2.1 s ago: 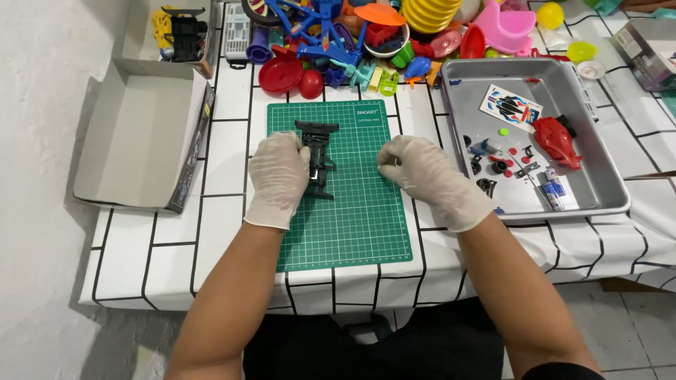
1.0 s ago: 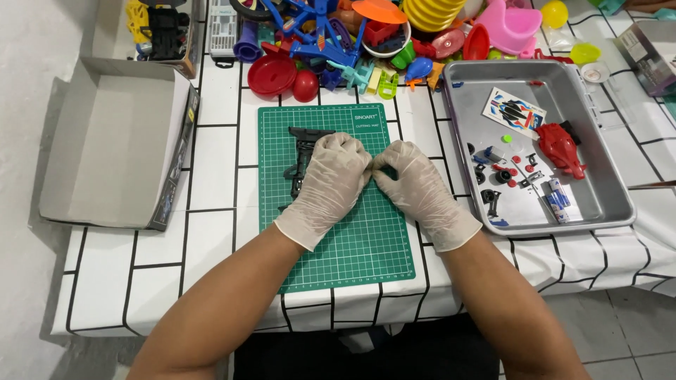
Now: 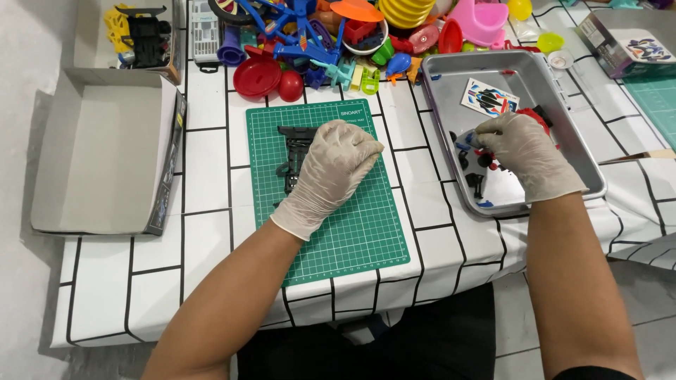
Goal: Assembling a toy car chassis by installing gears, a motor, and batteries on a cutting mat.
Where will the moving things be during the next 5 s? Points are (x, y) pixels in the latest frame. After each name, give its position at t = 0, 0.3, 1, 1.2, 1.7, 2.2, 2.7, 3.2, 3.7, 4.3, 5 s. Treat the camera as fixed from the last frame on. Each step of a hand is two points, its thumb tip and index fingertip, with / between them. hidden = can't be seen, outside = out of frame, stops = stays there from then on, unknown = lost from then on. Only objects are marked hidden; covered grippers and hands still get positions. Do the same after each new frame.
small silver motor with blue cap: (468, 140) (471, 142) (371, 103) (366, 109) (362, 118) (359, 120) (358, 121) (357, 121) (370, 140) (363, 152) (361, 154)
left hand: (377, 151)/(380, 149) (374, 150)/(377, 147) (357, 129)/(349, 104) (361, 131)/(352, 104) (360, 130)/(354, 112) (359, 132)/(351, 114) (354, 130)/(351, 113) (352, 128)/(353, 108) (370, 147)/(364, 123) (362, 160)/(353, 154) (362, 162)/(353, 157)
right hand: (475, 142)/(468, 145) (475, 145)/(470, 142) (368, 111)/(365, 86) (358, 117)/(362, 94) (361, 127)/(365, 107) (360, 127)/(362, 106) (363, 127)/(369, 113) (372, 116)/(365, 107) (370, 133)/(372, 123) (356, 146)/(365, 137) (356, 149)/(364, 139)

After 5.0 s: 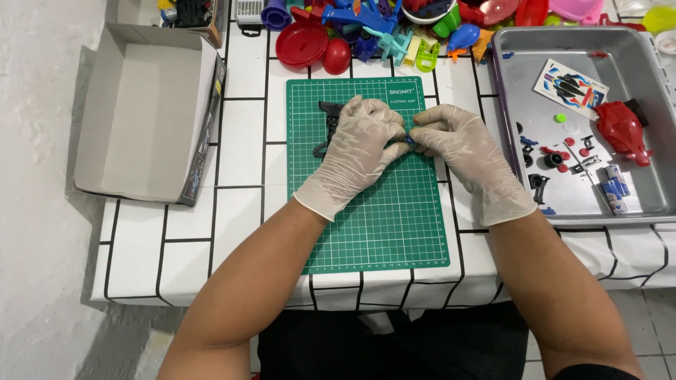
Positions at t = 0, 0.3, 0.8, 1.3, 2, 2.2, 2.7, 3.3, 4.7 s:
small silver motor with blue cap: (410, 139) (408, 142) (409, 141) (407, 141) (403, 143) (402, 143) (402, 143) (408, 136) (366, 84)
left hand: (410, 148)/(400, 142) (411, 152)/(398, 142) (409, 148)/(399, 141) (408, 150)/(400, 142) (407, 151)/(399, 142) (407, 151)/(399, 143) (407, 152)/(399, 144) (409, 145)/(401, 134) (372, 90)/(374, 87)
right hand: (405, 133)/(415, 122) (403, 135)/(412, 124) (404, 133)/(408, 138) (404, 135)/(410, 141) (400, 135)/(406, 139) (403, 137)/(410, 141) (400, 136)/(407, 142) (412, 121)/(409, 131) (372, 94)/(386, 80)

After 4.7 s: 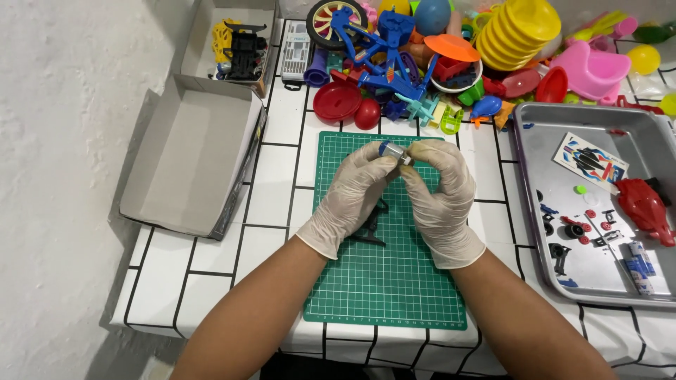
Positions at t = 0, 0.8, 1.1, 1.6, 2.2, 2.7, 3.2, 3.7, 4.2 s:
small silver motor with blue cap: (394, 152) (389, 149) (386, 148) (386, 149) (412, 183) (411, 193) stops
left hand: (399, 158)/(401, 155) (397, 154)/(391, 150) (396, 152)/(389, 148) (396, 155)/(388, 152) (415, 191)/(404, 180) (412, 199)/(400, 193) stops
right hand: (399, 161)/(413, 151) (403, 161)/(409, 148) (416, 161)/(408, 147) (419, 162)/(408, 146) (432, 146)/(416, 145) (410, 181)/(411, 185) (408, 186)/(411, 191) stops

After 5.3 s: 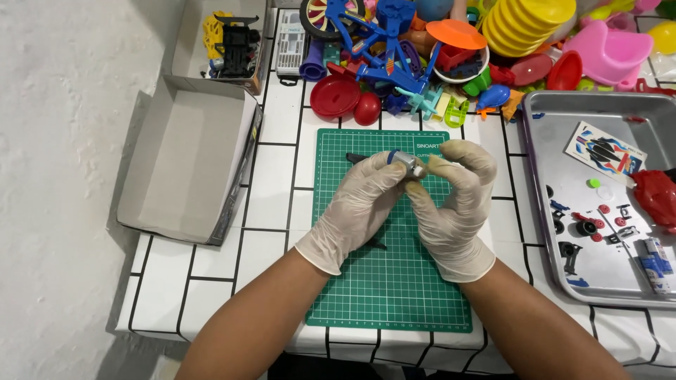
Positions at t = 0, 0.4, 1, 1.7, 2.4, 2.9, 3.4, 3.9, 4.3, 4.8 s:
black toy car chassis: (377, 234) (377, 234) (377, 234) (377, 234) (377, 234) (351, 207) (356, 199) stops
small silver motor with blue cap: (404, 161) (400, 161) (404, 165) (420, 162) (421, 157) (378, 179) (370, 190) (371, 195) (367, 210) (364, 215)
tiny white pinion gear: (418, 171) (418, 169) hidden hidden hidden hidden hidden hidden (380, 207) (377, 213)
left hand: (406, 166)/(413, 168) (411, 167)/(407, 167) (423, 180)/(406, 165) (409, 171)/(401, 154) (384, 150)/(396, 126) (333, 203)/(359, 167) (344, 224)/(352, 188) (353, 230)/(358, 195) (357, 233)/(354, 200) (361, 233)/(351, 204)
right hand: (407, 180)/(432, 163) (409, 179)/(431, 162) (403, 173)/(419, 153) (415, 172)/(423, 148) (415, 170)/(422, 144) (376, 192)/(380, 167) (368, 203)/(368, 178) (372, 205)/(366, 185) (367, 219)/(361, 200) (362, 225)/(356, 206)

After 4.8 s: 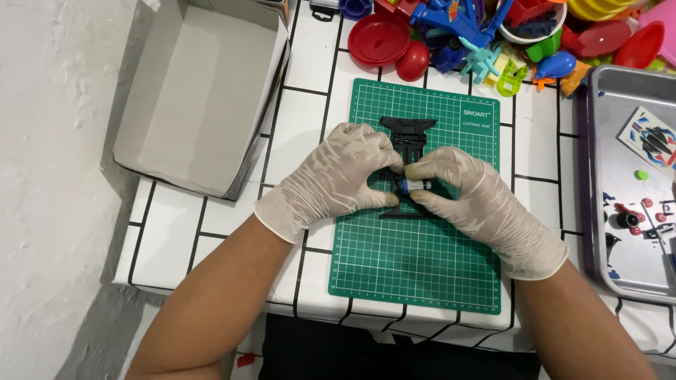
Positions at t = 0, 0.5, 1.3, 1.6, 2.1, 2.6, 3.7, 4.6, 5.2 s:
small silver motor with blue cap: (412, 186) (411, 185) (409, 185) (408, 184) (407, 186) (425, 175) (411, 182) stops
right hand: (408, 196)/(404, 175) (407, 193)/(405, 177) (408, 194)/(403, 176) (405, 193)/(400, 175) (405, 193)/(401, 178) (424, 184)/(419, 165) (410, 191)/(405, 173) stops

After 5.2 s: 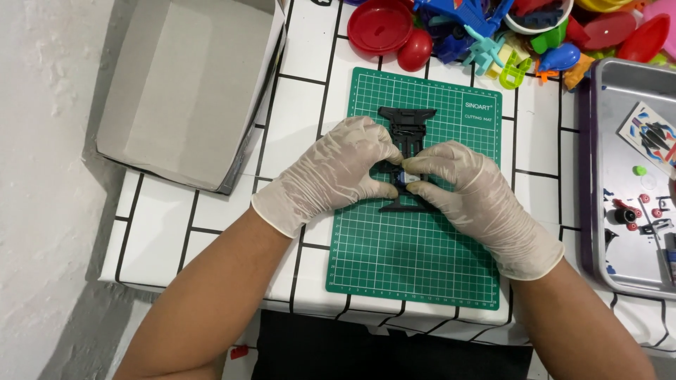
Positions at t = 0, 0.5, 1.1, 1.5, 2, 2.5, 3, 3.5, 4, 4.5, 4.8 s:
black toy car chassis: (407, 158) (407, 158) (409, 159) (409, 158) (422, 144) (431, 124) (440, 108) (429, 112) (431, 124) (441, 136) (440, 139)
small silver motor with blue cap: (409, 177) (406, 178) (407, 179) (406, 179) (418, 165) (427, 146) (428, 141) (422, 145) (422, 151) (431, 165) (431, 168)
left hand: (397, 197)/(392, 163) (399, 198)/(393, 162) (400, 198)/(398, 164) (399, 196)/(399, 163) (403, 178)/(410, 148) (417, 165)/(425, 126) (440, 167)/(430, 74) (430, 145)/(424, 99) (435, 151)/(430, 104) (434, 164)/(434, 121) (430, 166)/(432, 124)
right hand: (408, 184)/(404, 166) (409, 183)/(403, 169) (412, 185)/(403, 171) (416, 182)/(403, 171) (457, 134)/(455, 132) (447, 132)/(443, 127) (429, 144)/(444, 101) (429, 142)/(437, 106) (445, 137)/(454, 101) (465, 132)/(470, 97) (459, 129)/(458, 100)

